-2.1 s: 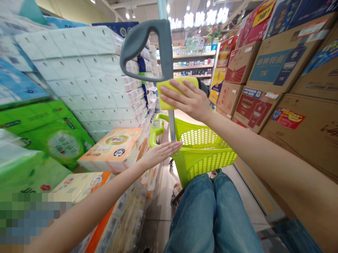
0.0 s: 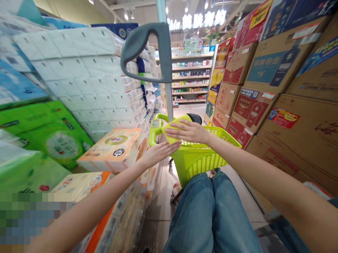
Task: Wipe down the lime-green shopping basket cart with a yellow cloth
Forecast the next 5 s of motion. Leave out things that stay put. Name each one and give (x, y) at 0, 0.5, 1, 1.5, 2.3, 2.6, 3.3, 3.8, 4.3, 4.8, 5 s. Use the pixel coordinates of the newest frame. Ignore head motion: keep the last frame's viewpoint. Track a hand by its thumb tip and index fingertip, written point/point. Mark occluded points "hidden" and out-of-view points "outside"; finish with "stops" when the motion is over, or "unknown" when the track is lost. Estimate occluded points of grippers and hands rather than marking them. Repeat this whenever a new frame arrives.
yellow cloth: (176, 129) (176, 132) (176, 122) (174, 102) (176, 131) (174, 94) (175, 100) (193, 140) (186, 148) (204, 150) (185, 146)
left hand: (166, 150)/(179, 146) (165, 150)/(178, 147) (165, 150)/(179, 147) (165, 150)/(179, 146) (165, 149)/(178, 147) (165, 150)/(179, 146) (164, 150)/(179, 147) (168, 153)/(179, 147) (178, 157)/(179, 143) stops
right hand: (179, 134)/(166, 135) (178, 135)/(165, 135) (177, 128)/(163, 125) (177, 111)/(162, 106) (178, 135)/(166, 135) (176, 104)/(161, 96) (176, 110)/(163, 102) (201, 149)/(190, 135) (191, 152)/(183, 141) (209, 157)/(201, 144) (189, 152)/(183, 140)

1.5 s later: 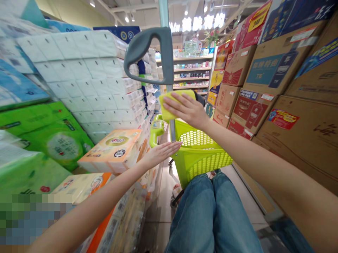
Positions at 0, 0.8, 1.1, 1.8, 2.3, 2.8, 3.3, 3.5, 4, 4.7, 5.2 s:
yellow cloth: (176, 104) (177, 132) (176, 96) (176, 102) (194, 141) (187, 148) (204, 151) (185, 147) (203, 151) (208, 152) (199, 152)
left hand: (166, 151)/(180, 147) (166, 150)/(179, 148) (166, 151)/(180, 147) (165, 151)/(180, 148) (169, 154)/(180, 148) (178, 158)/(180, 144) stops
right hand: (178, 112)/(164, 107) (179, 136)/(167, 136) (177, 105)/(163, 97) (177, 111)/(164, 103) (201, 150)/(190, 136) (191, 153)/(184, 142) (210, 158)/(202, 145) (190, 153)/(183, 141) (208, 158)/(200, 145) (213, 161)/(205, 147) (206, 159)/(198, 146)

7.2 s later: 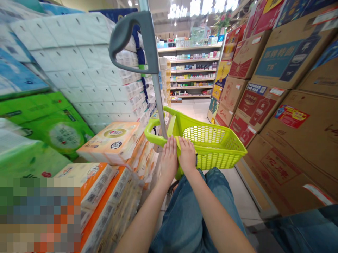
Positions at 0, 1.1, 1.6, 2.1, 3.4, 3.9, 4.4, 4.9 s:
yellow cloth: (181, 144) (196, 149) (180, 144) (204, 149) (196, 149) (179, 145) (205, 151) (190, 148)
right hand: (187, 151)/(181, 138) (202, 158)/(195, 142) (184, 154)/(178, 138) (206, 161)/(201, 143) (202, 160)/(196, 143) (185, 156)/(179, 139) (207, 162)/(204, 144) (196, 159)/(189, 142)

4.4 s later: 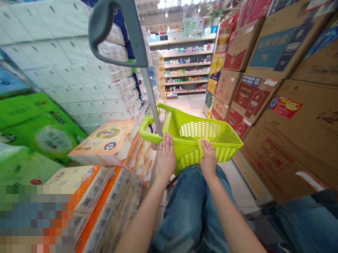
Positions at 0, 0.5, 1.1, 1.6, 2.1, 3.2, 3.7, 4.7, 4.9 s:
yellow cloth: (202, 146) (187, 144) (176, 142) (202, 146) (189, 145) (194, 145) (195, 146) (202, 146) (177, 142)
right hand: (205, 157)/(200, 139) (193, 155)/(186, 138) (182, 152)/(174, 136) (205, 156)/(200, 139) (195, 156)/(188, 138) (198, 155)/(192, 138) (202, 156)/(194, 139) (205, 156)/(200, 139) (185, 152)/(178, 136)

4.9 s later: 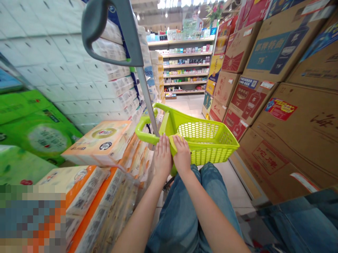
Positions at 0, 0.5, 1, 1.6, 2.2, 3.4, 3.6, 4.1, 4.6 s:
yellow cloth: (174, 142) (201, 146) (175, 143) (176, 143) (196, 146) (181, 144) (201, 146) (176, 142) (190, 145)
right hand: (182, 152)/(175, 136) (203, 157)/(198, 140) (181, 153)/(173, 137) (183, 154)/(176, 136) (199, 156)/(194, 140) (187, 155)/(178, 138) (205, 157)/(198, 141) (181, 153)/(173, 136) (195, 156)/(188, 139)

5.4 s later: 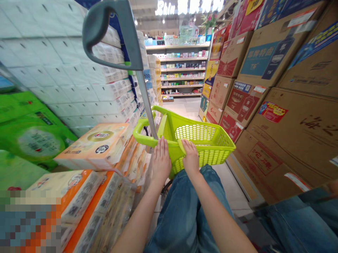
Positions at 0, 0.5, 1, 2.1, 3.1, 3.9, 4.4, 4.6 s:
yellow cloth: (183, 146) (198, 148) (172, 144) (194, 148) (194, 148) (194, 148) (188, 147) (201, 149)
right hand: (188, 156)/(182, 139) (202, 158)/(195, 142) (177, 154)/(169, 138) (199, 158)/(192, 142) (199, 158)/(193, 142) (198, 158)/(191, 142) (195, 158)/(186, 142) (206, 159)/(198, 144)

